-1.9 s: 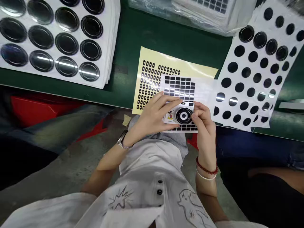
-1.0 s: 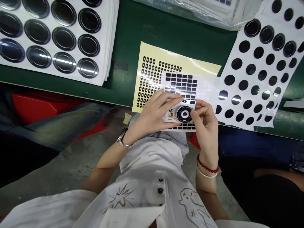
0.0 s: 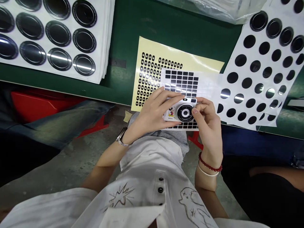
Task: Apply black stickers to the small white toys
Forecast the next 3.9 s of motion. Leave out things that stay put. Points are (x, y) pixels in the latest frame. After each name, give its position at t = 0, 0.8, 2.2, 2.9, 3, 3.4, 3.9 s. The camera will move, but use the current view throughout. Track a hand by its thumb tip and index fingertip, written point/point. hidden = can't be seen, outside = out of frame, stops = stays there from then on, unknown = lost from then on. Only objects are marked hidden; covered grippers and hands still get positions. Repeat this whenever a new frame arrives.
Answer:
left hand: (181, 120)/(187, 97) (181, 120)/(188, 98) (184, 120)/(187, 95) (184, 119)/(189, 92) stops
right hand: (193, 108)/(193, 115) (192, 108)/(194, 114) (181, 118)/(185, 100) (188, 105)/(184, 104) (190, 106)/(184, 102) (184, 120)/(185, 102) (186, 103)/(183, 105)

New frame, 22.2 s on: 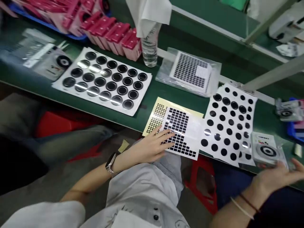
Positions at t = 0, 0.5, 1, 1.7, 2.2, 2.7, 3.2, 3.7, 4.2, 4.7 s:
white toy camera with cartoon print: (265, 149) (181, 140) (178, 137) (177, 144) stops
small black rectangular sticker: hidden hidden hidden hidden (184, 116) (189, 138) stops
left hand: (166, 151)/(173, 145) (179, 148)/(183, 126) (177, 144)/(180, 128) (176, 151)/(180, 134) stops
right hand: (276, 156)/(287, 152) (194, 134)/(189, 129) (218, 127)/(226, 120) (188, 117)/(188, 118) (183, 115)/(187, 117) (192, 135)/(192, 142) (191, 136)/(190, 141) stops

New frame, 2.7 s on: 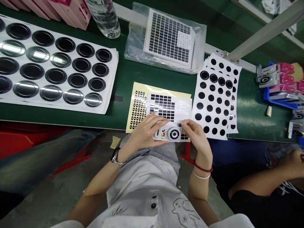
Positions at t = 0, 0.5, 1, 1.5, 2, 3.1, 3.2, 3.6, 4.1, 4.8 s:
white toy camera with cartoon print: (169, 132) (169, 132) (170, 132) (170, 132) (170, 131) (169, 133) (169, 136) (167, 141) (165, 139) (162, 129)
white sheet of black rectangular stickers: (170, 117) (170, 117) (170, 117) (170, 117) (170, 117) (173, 117) (171, 119) (169, 124) (162, 122) (162, 122)
small black rectangular sticker: (180, 125) (180, 125) (179, 124) (180, 125) (180, 124) (181, 127) (181, 129) (179, 134) (177, 132) hidden
left hand: (169, 140)/(171, 121) (169, 140)/(171, 121) (169, 140)/(171, 121) (169, 139)/(171, 121) (168, 139)/(171, 120) (168, 142)/(171, 123) (168, 144)/(170, 126) (167, 149)/(169, 131) (164, 150)/(169, 126) (163, 139)/(164, 118)
right hand: (182, 122)/(183, 127) (181, 122)/(181, 127) (179, 122)/(182, 127) (180, 124)/(182, 126) (179, 122)/(182, 126) (181, 95)/(175, 98) (175, 95)/(172, 98) (155, 97)/(154, 94) (154, 91)/(149, 81) (161, 90)/(160, 89)

